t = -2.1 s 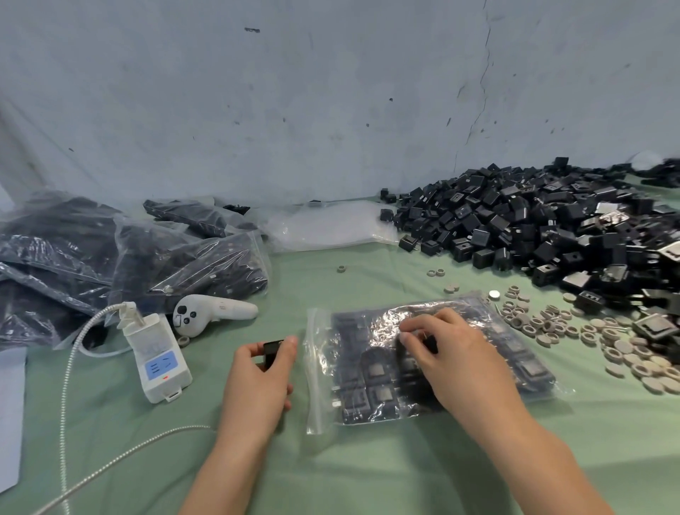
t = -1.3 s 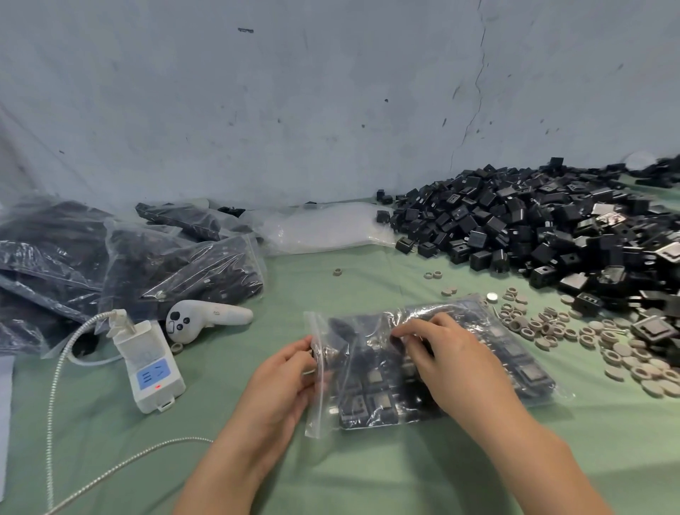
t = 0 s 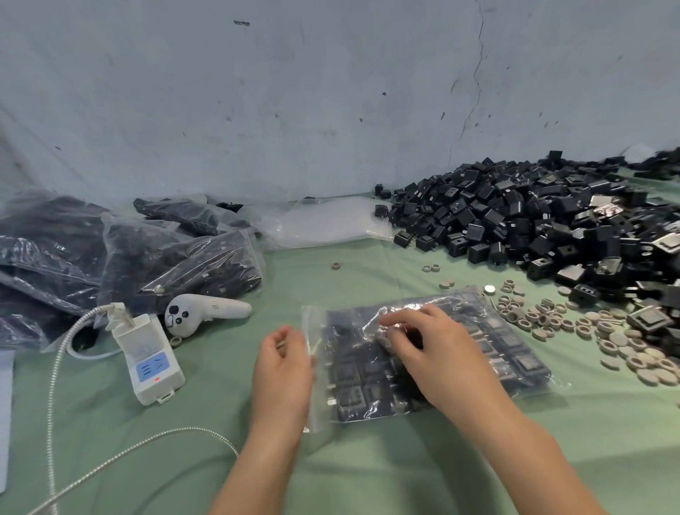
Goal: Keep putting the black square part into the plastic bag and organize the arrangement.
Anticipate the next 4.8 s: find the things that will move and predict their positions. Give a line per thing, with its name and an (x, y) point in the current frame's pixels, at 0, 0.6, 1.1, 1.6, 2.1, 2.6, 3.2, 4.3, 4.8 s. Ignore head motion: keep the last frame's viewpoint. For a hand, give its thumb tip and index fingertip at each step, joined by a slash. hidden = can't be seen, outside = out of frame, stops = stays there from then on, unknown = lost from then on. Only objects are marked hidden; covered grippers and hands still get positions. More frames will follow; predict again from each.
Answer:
black square part: hidden (382, 339) (275, 357) (283, 352) (279, 343) (303, 349) hidden hidden hidden
black square part: (412, 338) (395, 375) (470, 367) (485, 328) (454, 272) (428, 284) (433, 283) (461, 312) hidden
left hand: (290, 327)/(299, 329) (379, 329)/(387, 337) (260, 345)/(271, 332) (274, 351)/(268, 345) (271, 328)/(272, 332) (298, 334)/(315, 334) (306, 323)/(317, 337) (323, 330)/(327, 331) (318, 326)/(324, 327)
right hand: (389, 325)/(375, 323) (390, 311)/(365, 291) (452, 306)/(430, 299) (501, 293)/(480, 282) (427, 264)/(423, 248) (408, 279)/(397, 274) (414, 277)/(406, 258) (440, 305)/(433, 305) (407, 304)/(395, 310)

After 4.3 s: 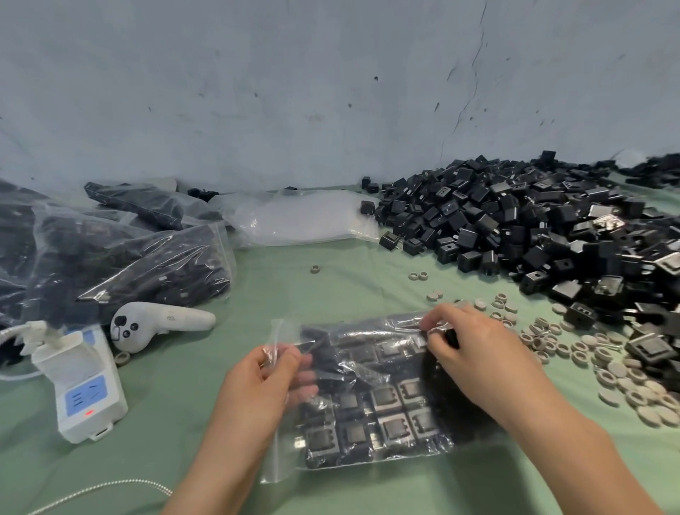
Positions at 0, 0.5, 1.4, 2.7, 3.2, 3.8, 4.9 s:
clear zip bag of black square parts: (402, 393) (401, 390) (401, 391) (418, 400) (418, 400) (401, 396) (401, 390)
black square part: (452, 338) hidden hidden (335, 322) (342, 389) (237, 398) hidden
left hand: (295, 353)/(299, 354) (289, 348)/(296, 350) (290, 343)/(300, 347) (259, 336)/(267, 325) (331, 386)/(366, 387) (239, 382)/(228, 384) (266, 342)/(296, 371)
right hand: (429, 327)/(421, 327) (392, 327)/(378, 332) (365, 327)/(347, 329) (317, 345)/(322, 293) (323, 419)/(335, 361) (404, 377)/(390, 341) (378, 372)/(359, 345)

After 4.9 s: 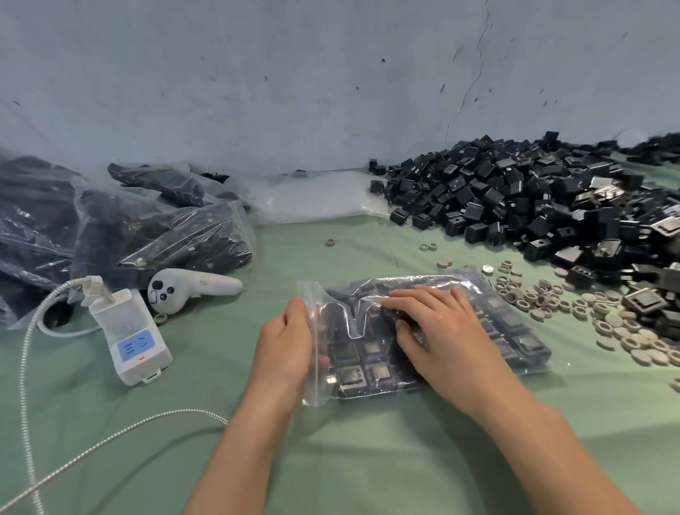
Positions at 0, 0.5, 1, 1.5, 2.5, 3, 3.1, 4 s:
clear zip bag of black square parts: (420, 336) (420, 336) (420, 336) (407, 335) (405, 335) (406, 335) (406, 335) (401, 333)
left hand: (296, 297)/(323, 324) (319, 309)/(329, 315) (320, 305)/(329, 311) (318, 298)/(324, 299) (319, 304)/(320, 304) (314, 305)/(320, 299) (318, 306)/(322, 300) (321, 297)/(327, 291)
right hand: (399, 321)/(380, 299) (376, 328)/(356, 314) (370, 331)/(350, 316) (473, 317)/(443, 281) (448, 310)/(452, 284) (450, 304)/(453, 285) (450, 305)/(451, 276) (435, 298)/(423, 282)

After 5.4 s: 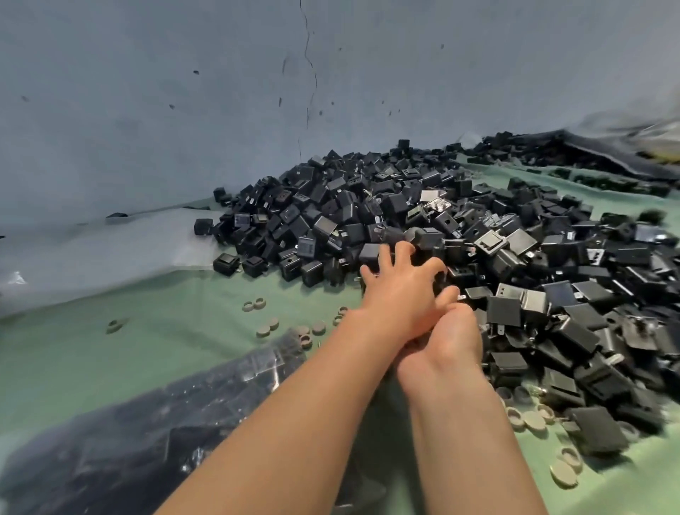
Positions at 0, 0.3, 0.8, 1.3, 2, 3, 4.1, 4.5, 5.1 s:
clear zip bag of black square parts: (165, 446) (165, 446) (165, 446) (165, 446) (165, 446) outside outside outside outside
black square part: hidden hidden (426, 297) (293, 273) outside outside hidden hidden hidden
black square part: hidden hidden hidden (377, 293) (311, 364) (208, 442) outside outside outside
black square part: hidden hidden hidden (414, 311) (347, 392) (245, 475) outside outside (258, 463)
left hand: (453, 288)/(440, 269) (452, 295)/(425, 276) (456, 304)/(431, 285) (327, 262)/(305, 251) outside outside outside outside outside

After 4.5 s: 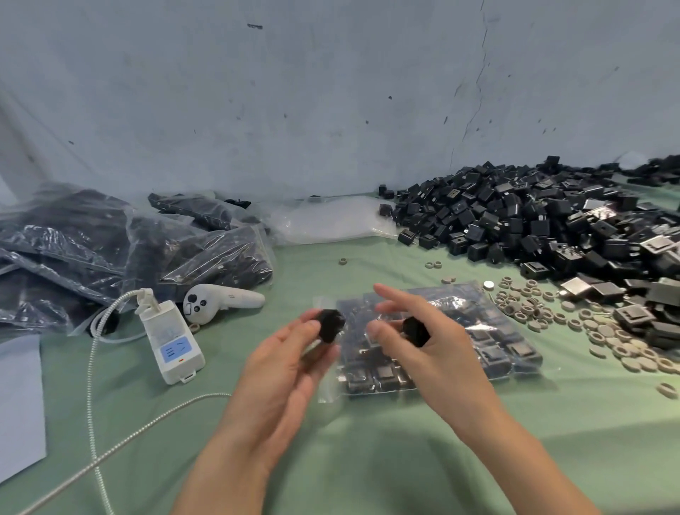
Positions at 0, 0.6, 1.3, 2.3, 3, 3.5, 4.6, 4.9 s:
clear zip bag of black square parts: (436, 338) (418, 342) (415, 342) (414, 343) (427, 339) (431, 337) stops
black square part: (329, 325) (307, 354) (336, 368) hidden hidden hidden hidden hidden
black square part: (415, 331) (509, 311) (503, 310) (485, 316) hidden hidden (406, 303) (357, 318)
left hand: (319, 327)/(324, 316) (309, 354)/(304, 345) (340, 356)/(333, 348) (336, 346)/(343, 359) (332, 347)/(331, 339) (366, 354)/(349, 340) (321, 318)/(320, 320) (354, 314)/(351, 305)
right hand: (372, 327)/(375, 286) (478, 284)/(466, 288) (472, 284)/(462, 290) (458, 295)/(452, 308) (391, 336)/(381, 322) (385, 339)/(378, 322) (394, 307)/(398, 288) (359, 340)/(351, 294)

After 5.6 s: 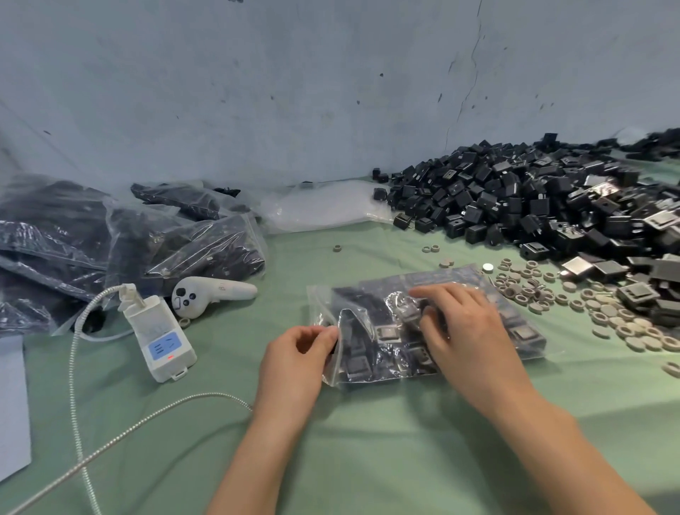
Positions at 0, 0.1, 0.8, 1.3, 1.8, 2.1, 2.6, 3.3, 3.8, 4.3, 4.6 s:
black square part: (331, 340) (346, 336) hidden hidden hidden hidden hidden hidden hidden hidden hidden
black square part: hidden hidden hidden hidden hidden hidden hidden (592, 260) (559, 263) (528, 262) (514, 260)
left hand: (330, 325)/(332, 335) (327, 317)/(332, 360) (335, 323)/(330, 325) (341, 323)/(340, 325) (345, 320)/(341, 322) (347, 318)/(344, 319) (284, 306)/(277, 297) (281, 279)/(281, 273) (307, 283)/(319, 293) (312, 304)/(319, 298) (327, 307)/(330, 300)
right hand: (425, 314)/(410, 296) (425, 313)/(410, 295) (433, 312)/(421, 300) (391, 348)/(384, 315) (383, 345)/(372, 317) (370, 342)/(358, 313) (573, 289)/(613, 265) (591, 290)/(584, 278) (558, 254)/(549, 239) (533, 254)/(523, 238) (527, 246)/(510, 236)

